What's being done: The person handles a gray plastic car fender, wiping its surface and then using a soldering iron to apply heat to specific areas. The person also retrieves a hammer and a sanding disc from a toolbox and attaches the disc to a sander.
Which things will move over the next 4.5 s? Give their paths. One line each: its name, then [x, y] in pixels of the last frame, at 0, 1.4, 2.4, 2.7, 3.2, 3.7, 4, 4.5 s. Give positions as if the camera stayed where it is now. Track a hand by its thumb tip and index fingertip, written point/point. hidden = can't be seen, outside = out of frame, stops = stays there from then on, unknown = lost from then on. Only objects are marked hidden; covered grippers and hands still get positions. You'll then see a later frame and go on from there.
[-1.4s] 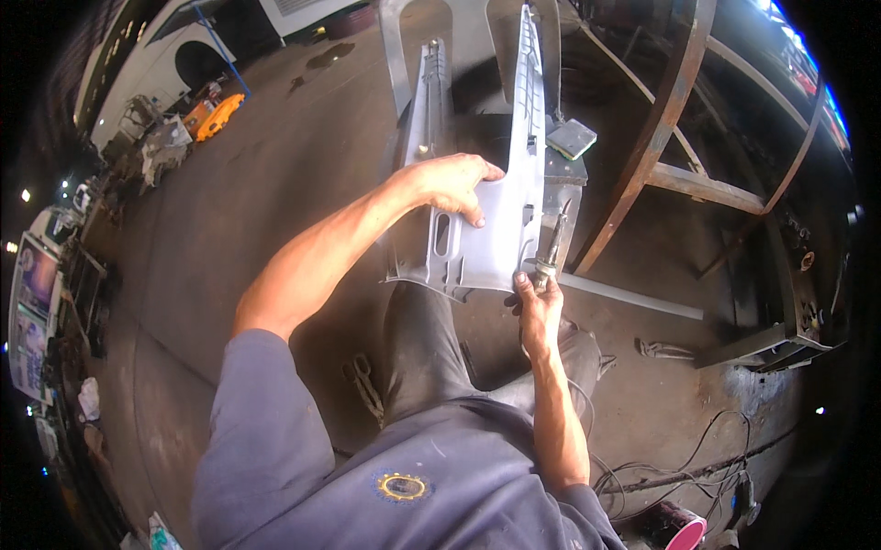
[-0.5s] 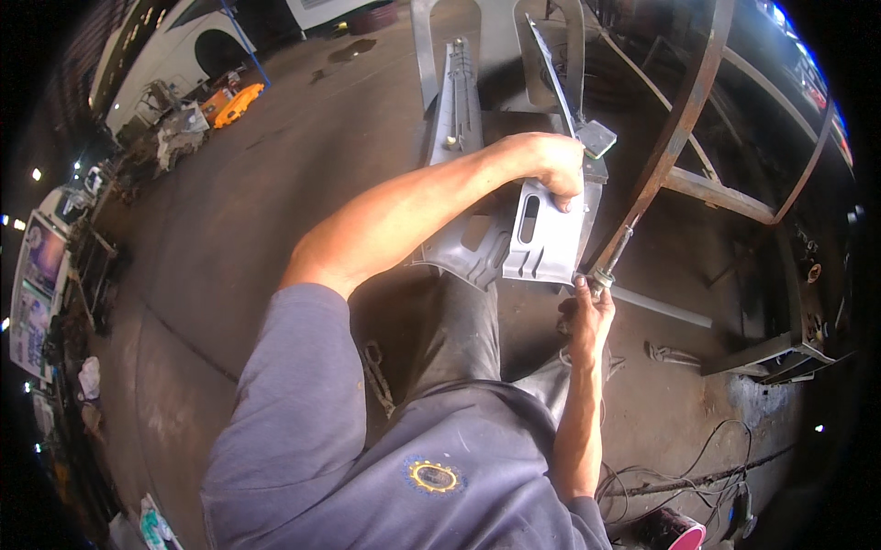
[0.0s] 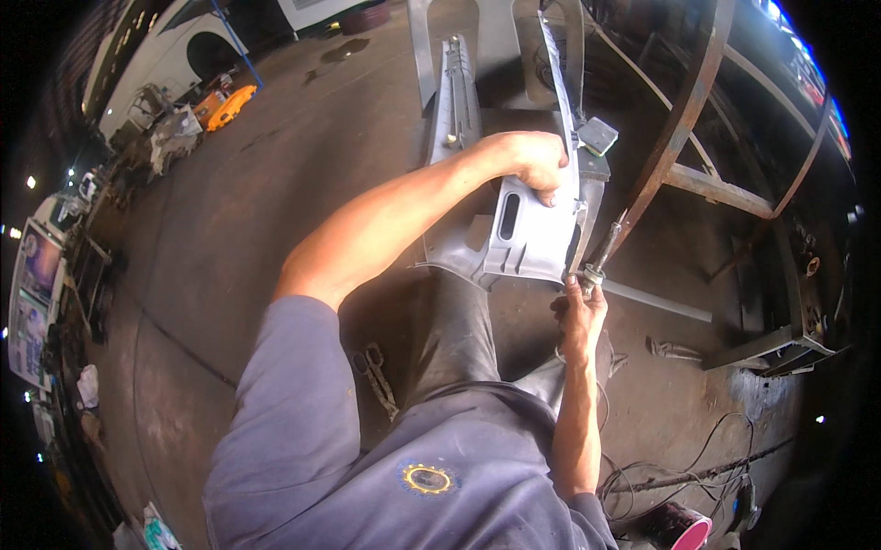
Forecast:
soldering iron: [593, 274] [575, 291] [575, 287] [575, 286] [585, 290] [593, 292] [577, 294] [581, 286]
left hand: [545, 202]/[549, 179] [522, 191]/[530, 177] [519, 194]/[532, 180] unknown
right hand: [571, 275]/[572, 279] [571, 319]/[588, 300] [577, 319]/[589, 299] [581, 311]/[591, 296] [586, 319]/[598, 301] [587, 315]/[599, 300] [576, 319]/[589, 300] [583, 314]/[594, 295]

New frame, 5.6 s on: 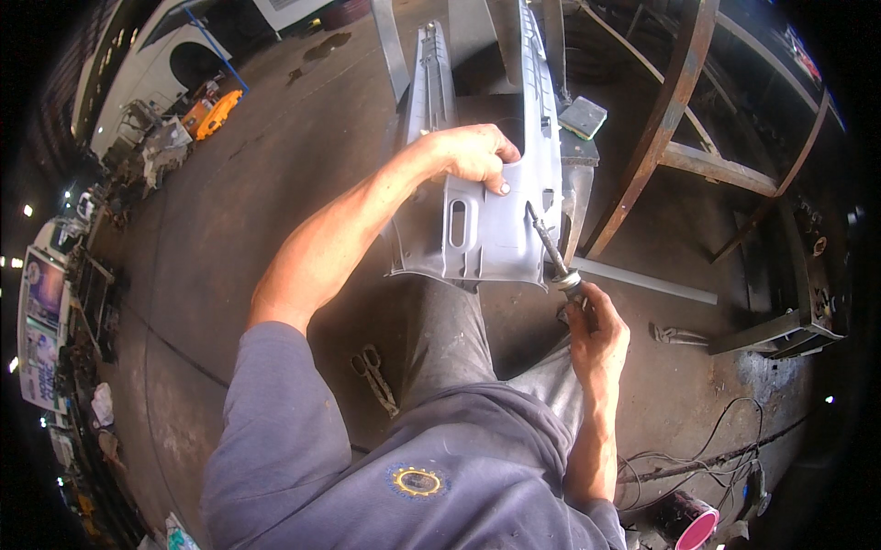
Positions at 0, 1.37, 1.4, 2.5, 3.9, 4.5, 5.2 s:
right hand: [573, 309]/[583, 288] [575, 316]/[586, 295] [576, 316]/[587, 293] [571, 325]/[579, 294] [576, 320]/[578, 293] [581, 334]/[596, 299] [571, 330]/[583, 295]

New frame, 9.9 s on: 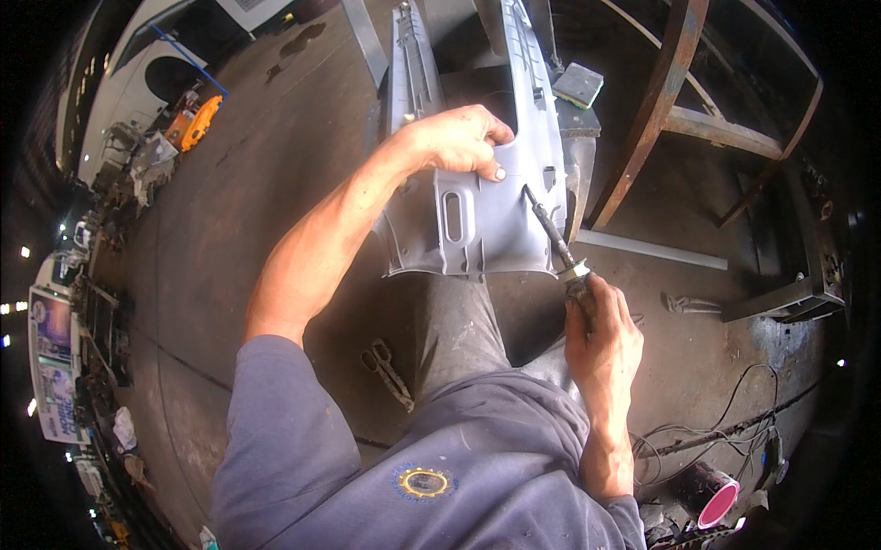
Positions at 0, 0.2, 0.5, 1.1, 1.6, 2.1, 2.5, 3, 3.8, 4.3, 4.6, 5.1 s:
soldering iron: [573, 272] [576, 273] [573, 274] [574, 268] [573, 272] [573, 274] [573, 275] [572, 277] [600, 295] [571, 277] stops
right hand: [578, 307]/[592, 279] [577, 307]/[595, 280] [578, 309]/[592, 281] [577, 308]/[594, 277] [579, 310]/[594, 281] [579, 312]/[592, 282] [578, 314]/[591, 284] [579, 316]/[590, 285] [598, 337]/[615, 307] [575, 316]/[590, 284] [575, 314]/[589, 283] [577, 309]/[588, 281]

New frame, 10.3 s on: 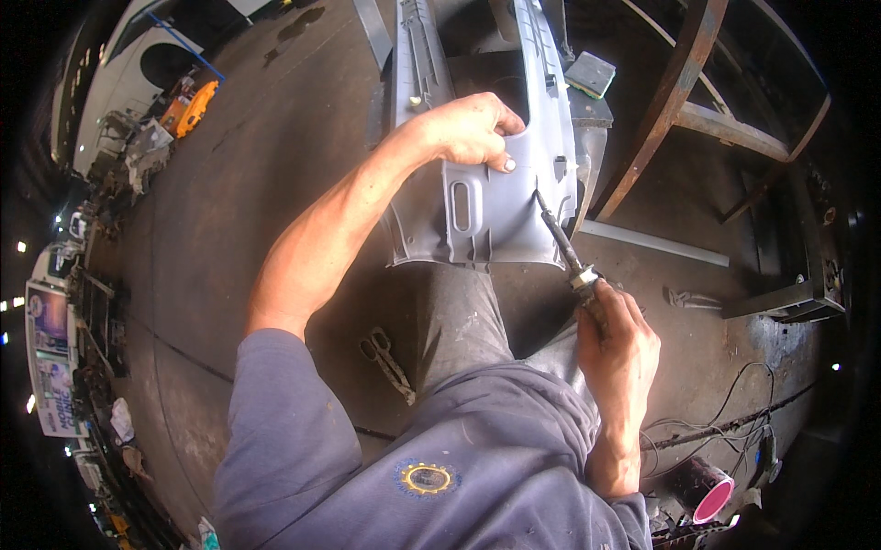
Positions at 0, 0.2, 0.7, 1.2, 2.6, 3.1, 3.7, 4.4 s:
gray plastic car trim panel: [526, 171] [526, 171] [526, 171] [533, 180] [536, 187] stops
soldering iron: [582, 276] [584, 269] [589, 280] [701, 370] [652, 386] stops
right hand: [586, 315]/[599, 285] [588, 308]/[600, 278] [597, 321]/[611, 292] [686, 375]/[691, 373] [636, 308]/[654, 323] [547, 300]/[546, 290] [579, 343]/[582, 327] [553, 354]/[557, 342]

